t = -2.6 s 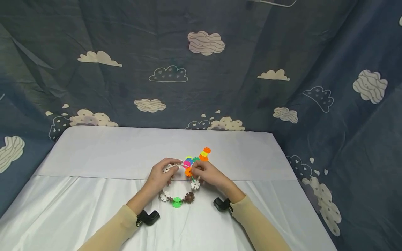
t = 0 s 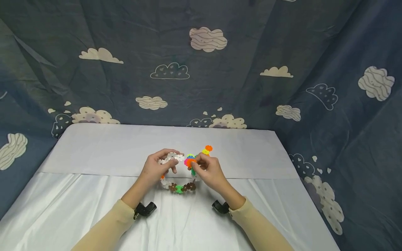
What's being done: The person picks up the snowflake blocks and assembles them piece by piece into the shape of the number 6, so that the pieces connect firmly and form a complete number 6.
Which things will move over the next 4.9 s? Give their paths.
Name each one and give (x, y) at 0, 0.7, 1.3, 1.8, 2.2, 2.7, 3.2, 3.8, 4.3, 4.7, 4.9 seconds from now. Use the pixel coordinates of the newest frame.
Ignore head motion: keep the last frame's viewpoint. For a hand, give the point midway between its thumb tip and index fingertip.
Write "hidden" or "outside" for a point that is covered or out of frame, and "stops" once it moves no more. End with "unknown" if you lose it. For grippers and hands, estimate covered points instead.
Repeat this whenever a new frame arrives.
multicolored snowflake block ring assembly: (178, 174) (180, 178) (181, 172) (188, 162) (183, 161) (177, 168) (177, 176) (178, 187) (180, 192) stops
yellow snowflake block: hidden hidden hidden hidden hidden hidden (209, 163) (209, 163) (203, 164) (194, 168) (191, 171)
left hand: (185, 156) (190, 162) (178, 147) (184, 155) (179, 151) (178, 151) (181, 156) (190, 167) (192, 173) stops
right hand: (198, 165) (196, 167) (201, 160) (208, 154) (205, 157) (197, 173) (202, 180) (215, 164) (210, 166) (201, 169) (199, 171)

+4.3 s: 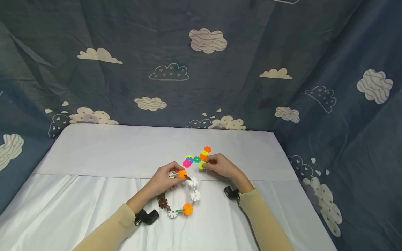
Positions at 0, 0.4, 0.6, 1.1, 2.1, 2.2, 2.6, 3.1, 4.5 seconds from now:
yellow snowflake block: (202, 165) (193, 169) (191, 172) (187, 172) (184, 170) (184, 171) (183, 168) (185, 170) (185, 173)
left hand: (192, 174) (191, 175) (191, 175) (192, 175) (193, 172) (194, 172) (188, 167) (190, 170) (191, 172)
right hand: (209, 167) (201, 170) (198, 173) (195, 173) (191, 163) (192, 164) (197, 161) (198, 164) (195, 168)

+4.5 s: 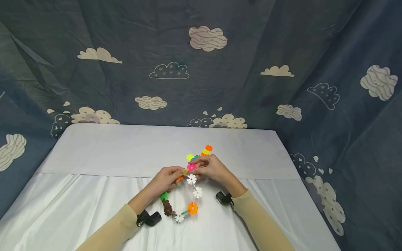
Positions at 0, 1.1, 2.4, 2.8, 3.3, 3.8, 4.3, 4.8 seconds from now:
multicolored snowflake block ring assembly: (181, 198) (181, 199) (177, 203) (177, 204) (178, 204) (176, 204) (174, 203) (168, 198)
yellow snowflake block: (185, 172) (186, 173) (179, 177) (180, 178) (180, 178) (180, 179) (180, 177) (180, 175)
pink snowflake block: (192, 168) (191, 170) (186, 173) (187, 174) (186, 173) (187, 174) (186, 173) (184, 172)
orange snowflake block: (209, 148) (209, 148) (209, 148) (211, 149) (203, 157) (195, 164) (193, 164) (191, 164)
right hand: (196, 167) (195, 170) (214, 148) (216, 149) (207, 157) (200, 164) (198, 164) (196, 164)

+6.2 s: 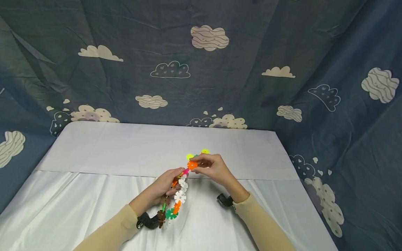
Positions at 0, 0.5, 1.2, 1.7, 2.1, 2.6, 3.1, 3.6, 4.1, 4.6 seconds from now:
multicolored snowflake block ring assembly: (172, 202) (182, 201) (181, 203) (192, 195) (187, 195) (186, 198) (187, 204) stops
yellow snowflake block: (180, 176) (181, 177) (182, 179) (181, 175) (176, 177) hidden hidden hidden hidden (178, 184)
orange snowflake block: (192, 165) (195, 162) (192, 166) (186, 161) (180, 163) (181, 165) (185, 169) stops
left hand: (192, 172) (194, 171) (195, 171) (193, 166) (188, 163) (189, 164) (193, 169) (196, 171) stops
right hand: (198, 165) (200, 162) (197, 166) (205, 151) (205, 156) (200, 161) (203, 158) (202, 157) (197, 161) (200, 164)

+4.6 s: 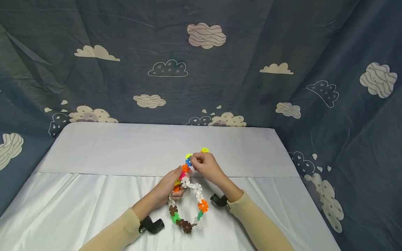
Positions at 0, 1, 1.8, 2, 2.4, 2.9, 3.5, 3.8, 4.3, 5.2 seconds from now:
multicolored snowflake block ring assembly: (187, 203) (191, 189) (182, 167) (180, 169) (176, 173) (184, 181) (190, 190) (192, 193) stops
yellow snowflake block: (178, 183) (176, 175) (169, 151) (169, 153) (170, 159) (171, 166) (178, 174) (179, 175) (178, 177) (181, 175)
pink snowflake block: (183, 176) (176, 168) (170, 144) (170, 148) (167, 153) (173, 160) (180, 168) stops
orange snowflake block: (185, 169) (176, 161) (171, 138) (172, 140) (173, 147) (174, 154) (181, 161) stops
blue snowflake block: (188, 162) (177, 154) (173, 132) (171, 135) (166, 141) (174, 148) (183, 156) stops
yellow snowflake block: (188, 156) (188, 156) (188, 156) (188, 156) (188, 156) (194, 155) (195, 152) (193, 153) (189, 154) (187, 152)
left hand: (194, 170) (185, 158) (174, 129) (177, 131) (174, 137) (181, 146) (188, 157) stops
right hand: (199, 163) (203, 168) (197, 154) (194, 156) (196, 153) (200, 156) (201, 154) (199, 155) (195, 156) (202, 147)

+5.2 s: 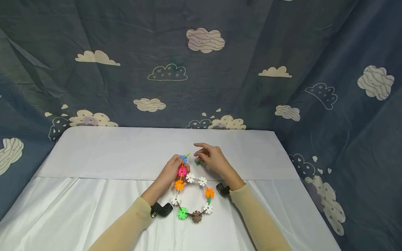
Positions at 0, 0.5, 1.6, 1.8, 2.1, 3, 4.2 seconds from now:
pink snowflake block: (182, 172) (180, 174) (181, 176) (182, 177) (181, 177) (180, 176) (178, 179)
blue snowflake block: (184, 159) (183, 162) (185, 165) (184, 165) (183, 165) (182, 165) (181, 168)
teal green snowflake block: (198, 162) (198, 160) (192, 157) (192, 157) (191, 158) (188, 155) (187, 157)
orange snowflake block: hidden (204, 158) hidden hidden hidden (205, 158) (196, 155)
right hand: (202, 150) (204, 159) (201, 158) (200, 158) (199, 159) (214, 162) (203, 157)

